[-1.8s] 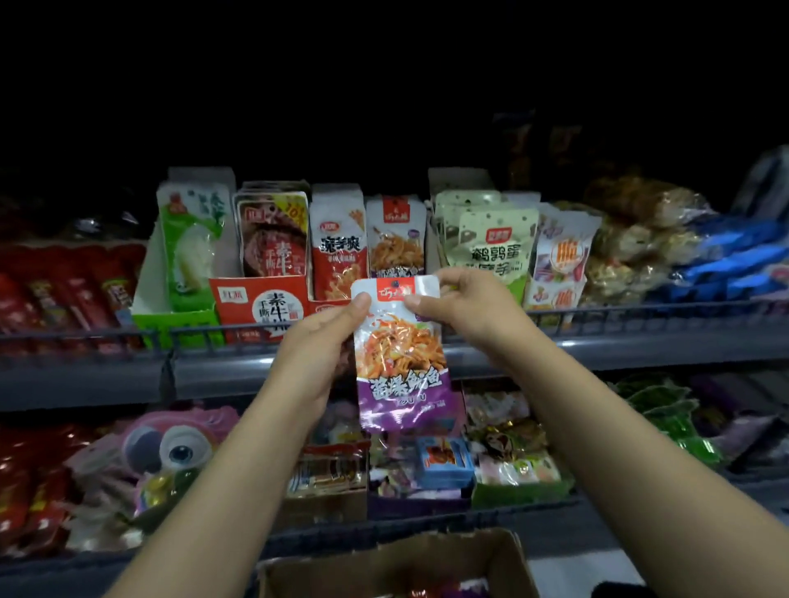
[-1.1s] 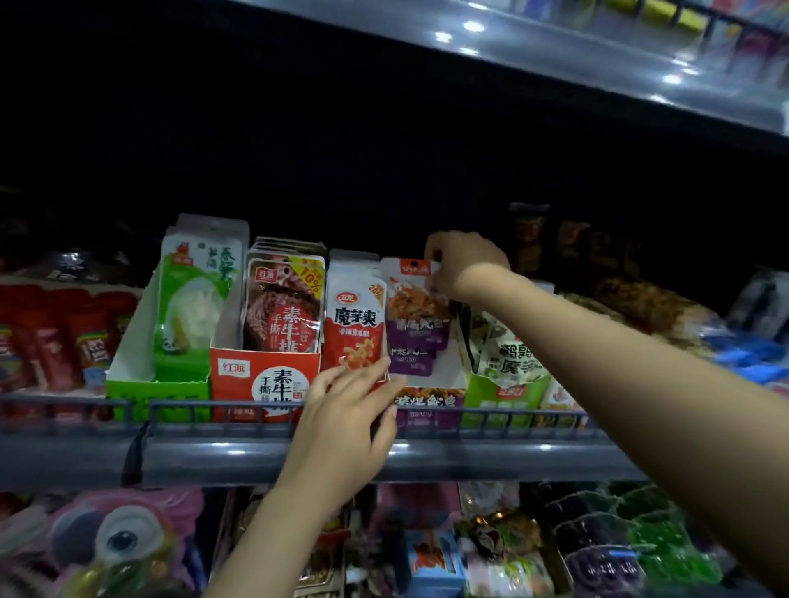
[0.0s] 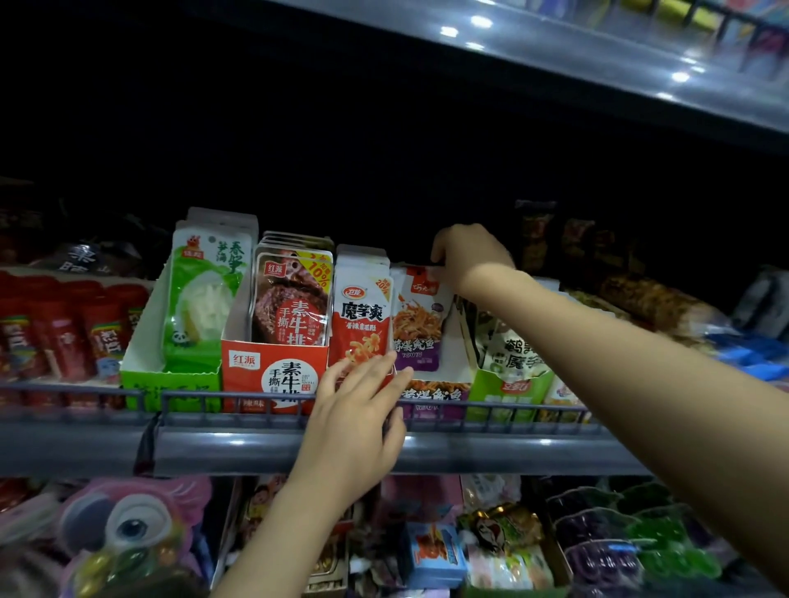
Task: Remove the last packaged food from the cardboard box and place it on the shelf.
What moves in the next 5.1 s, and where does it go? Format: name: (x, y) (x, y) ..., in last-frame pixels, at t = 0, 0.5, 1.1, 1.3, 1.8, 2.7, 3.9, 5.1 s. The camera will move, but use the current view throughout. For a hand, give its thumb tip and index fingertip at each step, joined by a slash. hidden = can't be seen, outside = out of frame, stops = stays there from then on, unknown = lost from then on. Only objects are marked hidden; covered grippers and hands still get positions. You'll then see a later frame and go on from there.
purple and white squid snack packet: hidden hidden hidden hidden outside outside (434, 457) (421, 327)
left hand: (399, 409)/(406, 378) (386, 469)/(394, 438) outside outside outside outside (403, 410)/(408, 409) (405, 407)/(416, 378)
right hand: (438, 263)/(435, 257) (455, 428)/(451, 412) outside outside outside outside (461, 393)/(470, 421) (439, 277)/(429, 279)

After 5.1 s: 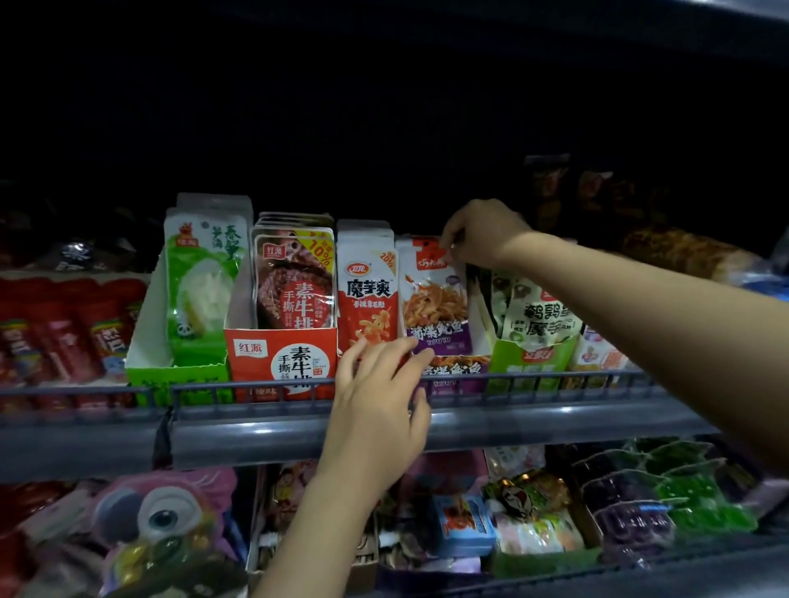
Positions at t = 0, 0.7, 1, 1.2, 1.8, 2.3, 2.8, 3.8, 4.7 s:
purple and white squid snack packet: (434, 300) (434, 322) stops
red and white konjac snack packet: hidden hidden hidden hidden hidden outside outside outside (492, 574)
left hand: (424, 385)/(432, 354) (423, 399)/(434, 338) (425, 399)/(435, 337) (453, 427)/(463, 386) outside outside outside outside (495, 556)/(476, 564)
right hand: (449, 246)/(439, 248) (449, 246)/(450, 253) (434, 254)/(438, 252) (428, 272)/(424, 258) outside outside outside outside (538, 542)/(534, 575)

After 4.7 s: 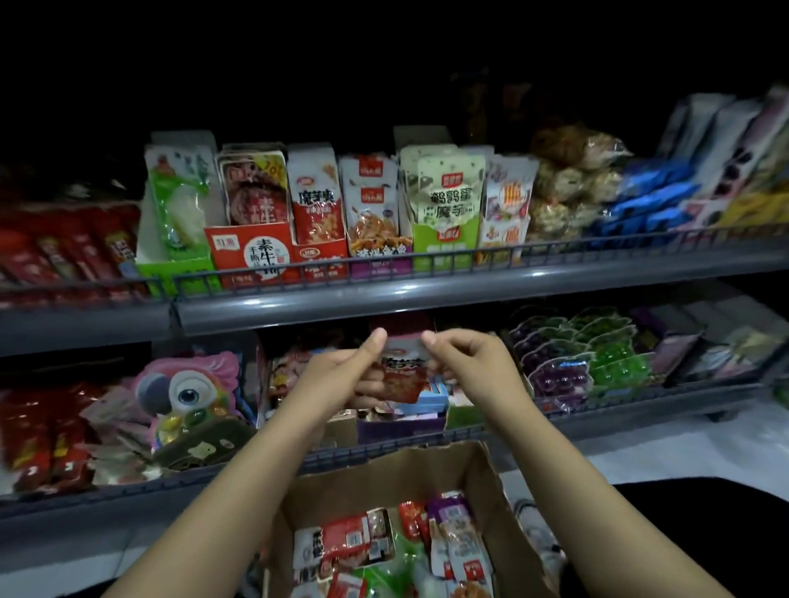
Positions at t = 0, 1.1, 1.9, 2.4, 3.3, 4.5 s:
red and white konjac snack packet: (403, 366) (333, 159) (323, 211) (318, 218) stops
green bamboo shoot packet: (397, 573) (397, 573) (397, 573) (397, 573) (397, 573) (402, 592)
left hand: (388, 333)/(391, 359) (313, 266)/(312, 244) (307, 275)/(311, 247) (315, 280)/(323, 258) (383, 514)/(387, 505) (372, 571)/(366, 582)
right hand: (423, 333)/(421, 352) (330, 104)/(342, 112) (322, 190)/(327, 158) (347, 222)/(346, 202) (418, 520)/(417, 512) outside

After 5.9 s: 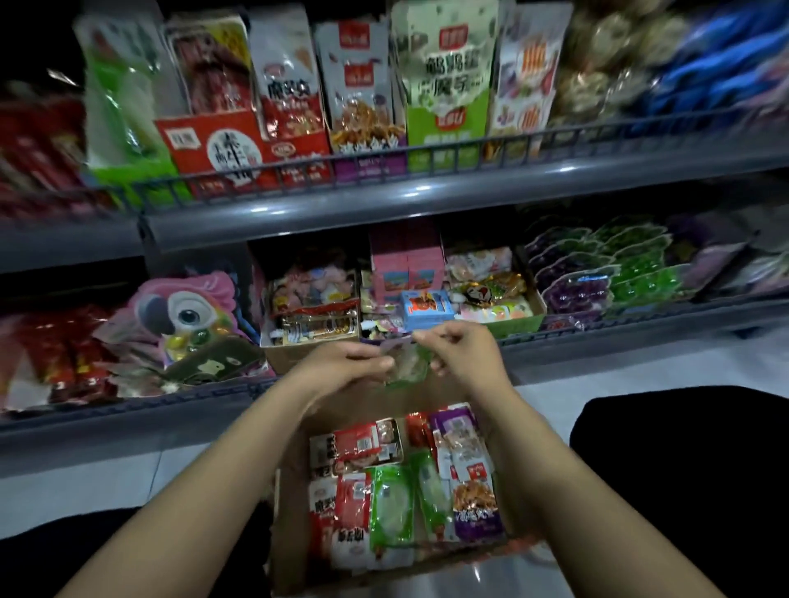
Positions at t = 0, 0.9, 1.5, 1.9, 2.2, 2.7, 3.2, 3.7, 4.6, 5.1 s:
green bamboo shoot packet: (406, 361) (287, 193) (91, 73) (103, 59) (128, 107) stops
left hand: (398, 364)/(393, 355) (256, 153)/(268, 154) (107, 131)/(78, 104) (146, 163)/(110, 114) (155, 171)/(123, 119) (154, 170)/(120, 119) (208, 199)/(209, 173) (351, 354)/(354, 332) (376, 496)/(382, 490) (382, 493)/(387, 485)
right hand: (412, 334)/(419, 346) (310, 169)/(317, 172) (103, 39)/(112, 36) (97, 21)/(104, 15) (130, 62)/(132, 47) (152, 53)/(153, 29) (223, 135)/(212, 112) (367, 357)/(368, 345) (402, 499)/(410, 478) (403, 496)/(412, 495)

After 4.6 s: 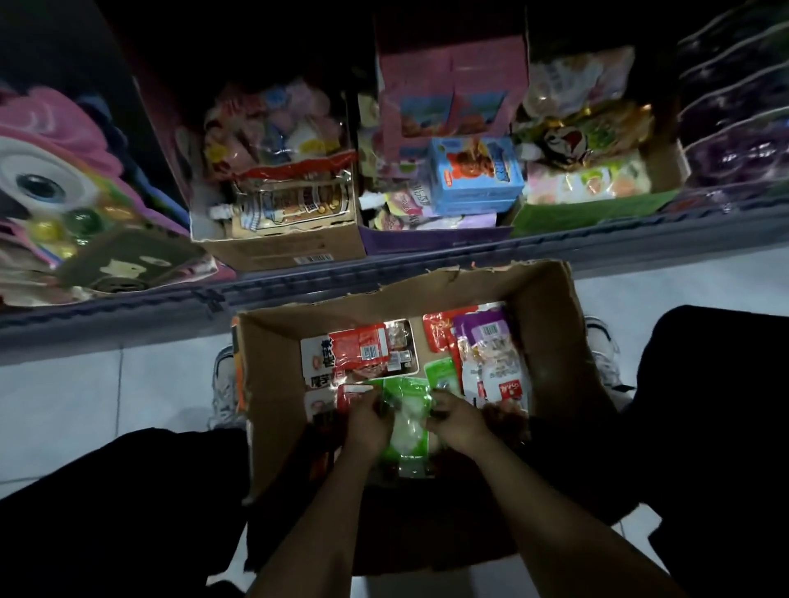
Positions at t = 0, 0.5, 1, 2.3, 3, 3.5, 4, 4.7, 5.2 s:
green bamboo shoot packet: (408, 423) (409, 423) (401, 425) (516, 398) hidden hidden hidden hidden hidden
left hand: (385, 414)/(392, 406) (392, 410)/(398, 404) (387, 408)/(387, 402) (498, 358)/(503, 303) unknown
right hand: (417, 423)/(427, 393) (417, 415)/(428, 407) (411, 413)/(410, 412) (535, 358)/(555, 295) unknown

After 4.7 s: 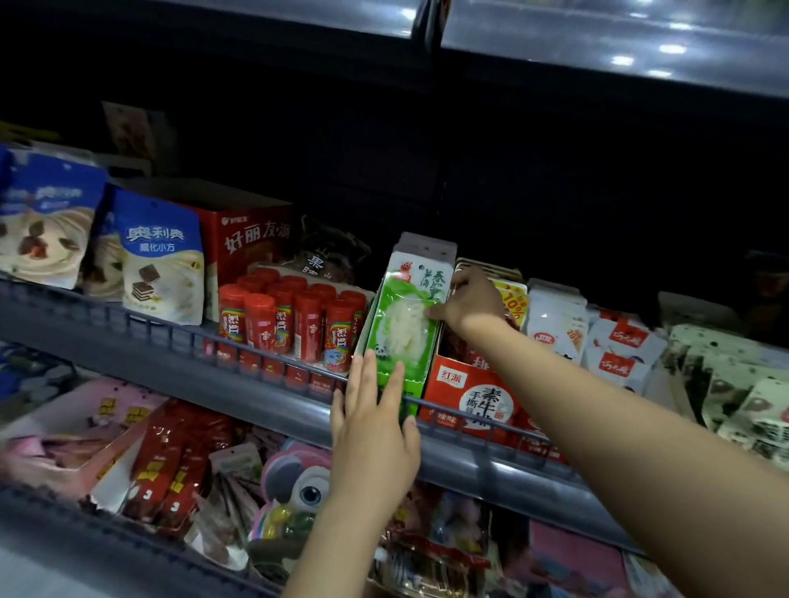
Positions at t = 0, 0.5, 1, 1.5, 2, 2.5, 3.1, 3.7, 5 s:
red and white konjac snack packet: outside outside outside outside outside outside outside outside (618, 434)
left hand: (409, 399)/(394, 342) (437, 427)/(434, 386) outside outside outside outside outside outside (594, 445)/(606, 427)
right hand: (423, 306)/(447, 279) (473, 368)/(480, 346) outside outside outside outside outside outside (667, 411)/(681, 395)

